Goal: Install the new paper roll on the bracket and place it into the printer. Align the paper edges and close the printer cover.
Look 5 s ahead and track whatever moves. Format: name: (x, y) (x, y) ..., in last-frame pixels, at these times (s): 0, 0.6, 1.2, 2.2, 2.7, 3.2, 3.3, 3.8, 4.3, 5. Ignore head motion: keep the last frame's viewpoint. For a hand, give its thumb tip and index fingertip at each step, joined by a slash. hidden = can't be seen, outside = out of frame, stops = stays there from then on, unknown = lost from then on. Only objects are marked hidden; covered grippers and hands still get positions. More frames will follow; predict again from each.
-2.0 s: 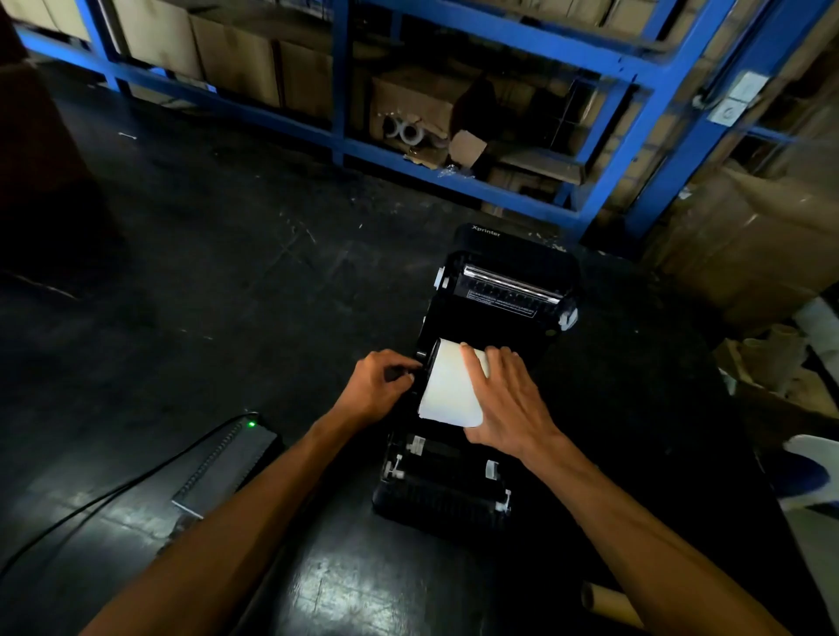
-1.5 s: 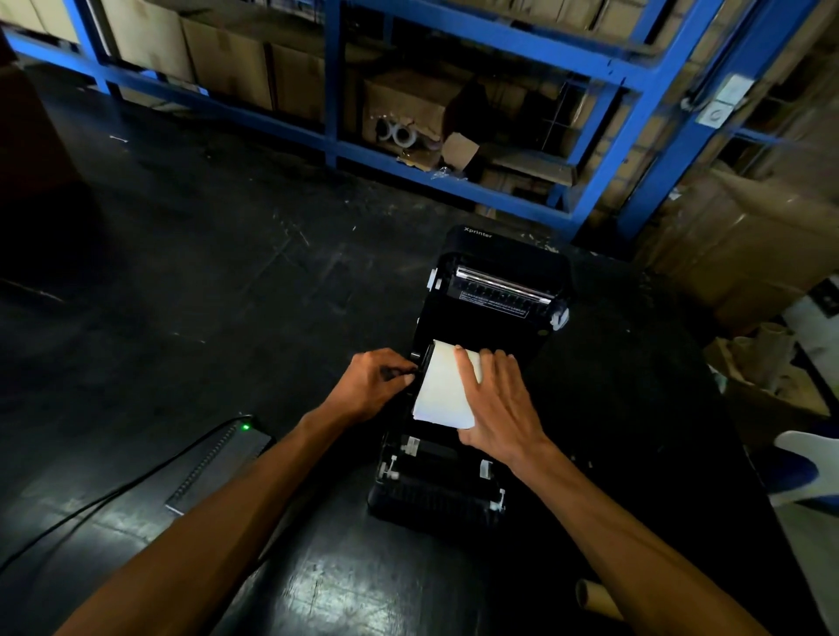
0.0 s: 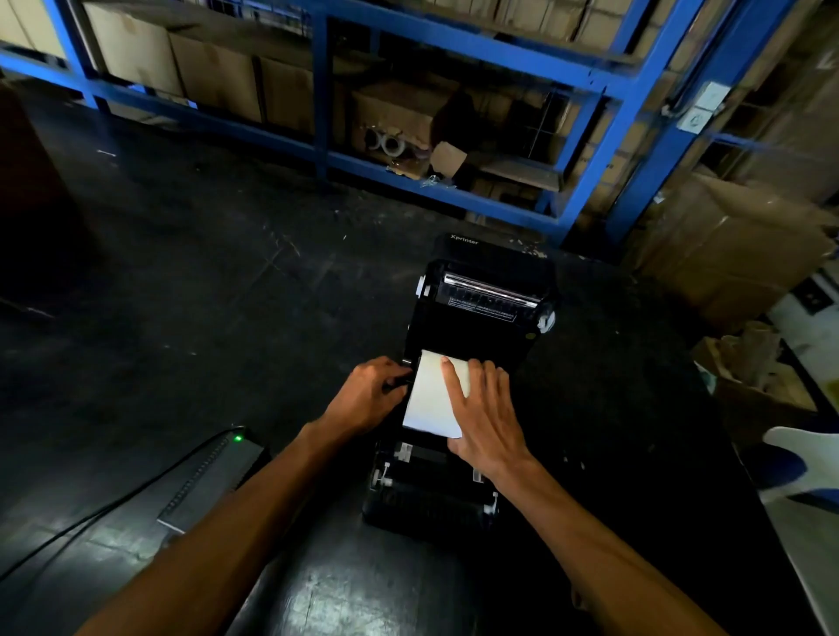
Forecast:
white paper roll: (439, 393) (446, 396) (442, 399) (453, 406) stops
left hand: (405, 384)/(411, 367) (405, 384)/(409, 377) (404, 392)/(408, 377) (440, 387)/(436, 367) (438, 396)/(423, 362) (438, 395)/(423, 359) (437, 397)/(422, 361) (419, 418)/(413, 416) (412, 429)/(408, 418) (408, 428)/(406, 405)
right hand: (462, 463)/(457, 371) (461, 443)/(456, 363) (454, 437)/(453, 362) (459, 418)/(480, 401) (463, 417)/(488, 395) (470, 418)/(499, 391) (475, 420)/(501, 397) (475, 442)/(494, 428) (485, 460)/(489, 443) (489, 461)/(491, 442)

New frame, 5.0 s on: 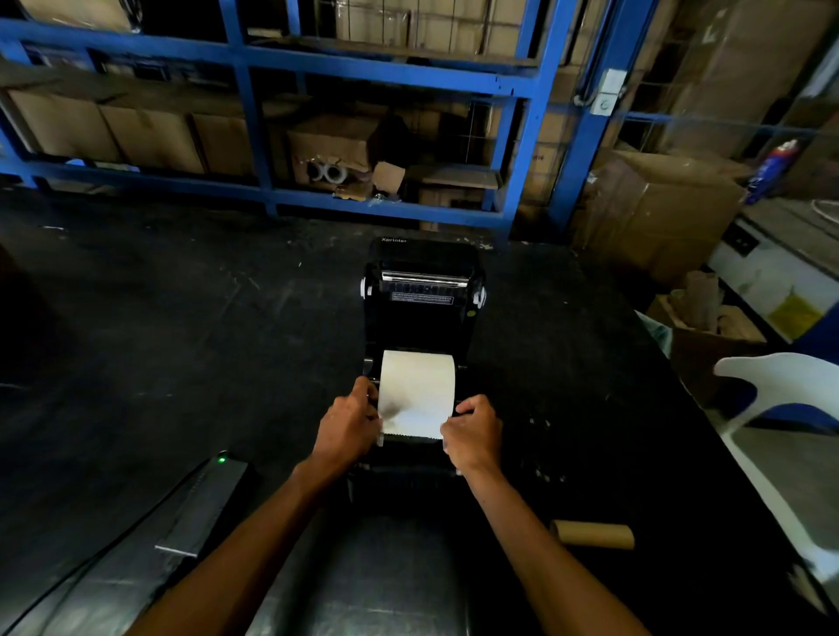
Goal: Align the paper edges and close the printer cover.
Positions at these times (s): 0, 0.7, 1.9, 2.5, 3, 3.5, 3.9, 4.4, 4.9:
left hand: (377, 416)/(373, 397) (373, 424)/(369, 402) (378, 421)/(372, 402) (371, 423)/(369, 407) stops
right hand: (454, 430)/(452, 412) (446, 439)/(453, 417) (447, 429)/(458, 412) (444, 429)/(455, 415) (453, 433)/(454, 412) (450, 429)/(456, 407) (453, 431)/(457, 407) (452, 430)/(456, 403) (459, 430)/(459, 396)

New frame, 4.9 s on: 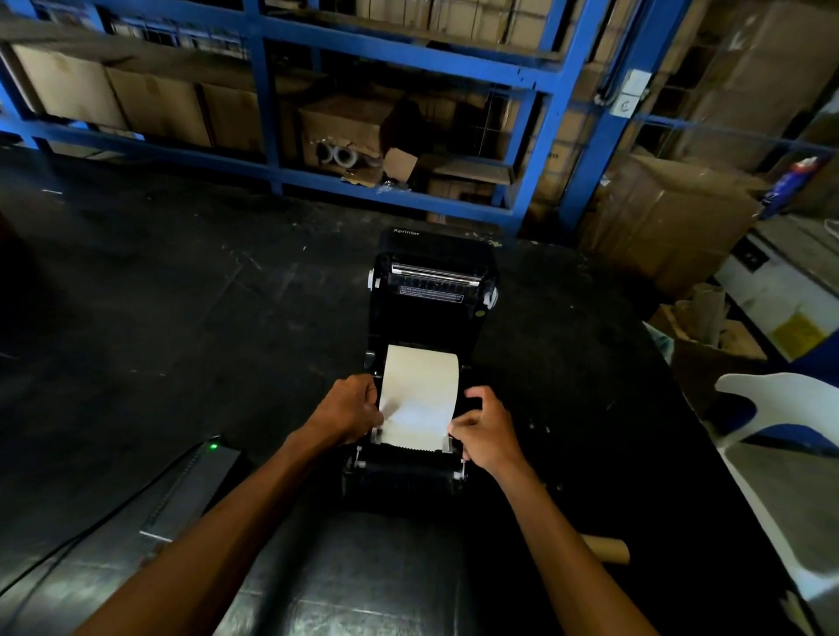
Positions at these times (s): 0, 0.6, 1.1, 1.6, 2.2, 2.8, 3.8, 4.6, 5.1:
white paper roll: (419, 389) (419, 389) (419, 390) (420, 389) (419, 388) (420, 390) (420, 398) (418, 409) (419, 409)
left hand: (372, 419)/(368, 406) (376, 421)/(367, 409) (375, 420)/(368, 407) (375, 420)/(368, 409) (375, 421)/(369, 411) (373, 423)/(373, 417) (350, 540)/(361, 514) (355, 535)/(358, 526) (335, 509)/(339, 483)
right hand: (460, 432)/(462, 398) (457, 431)/(459, 393) (455, 433)/(463, 386) (456, 431)/(471, 374) (454, 433)/(466, 370) (433, 468)/(424, 464) (454, 484)/(436, 477) (441, 533)/(430, 526) (431, 540)/(427, 529)

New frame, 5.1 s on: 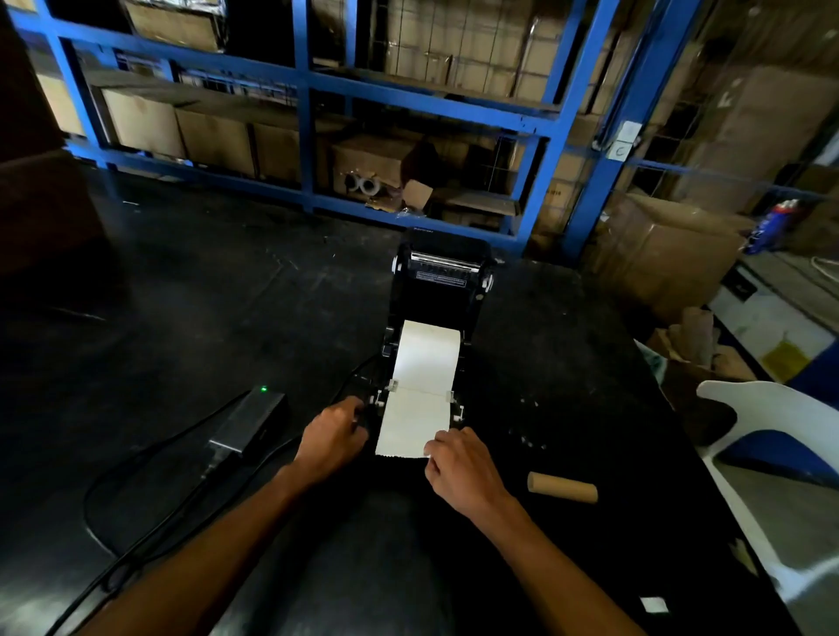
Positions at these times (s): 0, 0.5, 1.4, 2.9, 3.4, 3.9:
white paper roll: (426, 359) (426, 357) (411, 442) stops
black label printer cover: (442, 275) (442, 275) (438, 276) (430, 349) stops
left hand: (360, 429)/(362, 414) (363, 424)/(369, 416) (359, 425)/(359, 423) (386, 371)/(337, 383) (387, 378)/(373, 402) (384, 379)/(367, 404)
right hand: (433, 451)/(430, 450) (431, 462)/(434, 469) (464, 252)/(470, 254) (470, 380)/(469, 402) (468, 388)/(467, 407) (467, 391)/(465, 408)

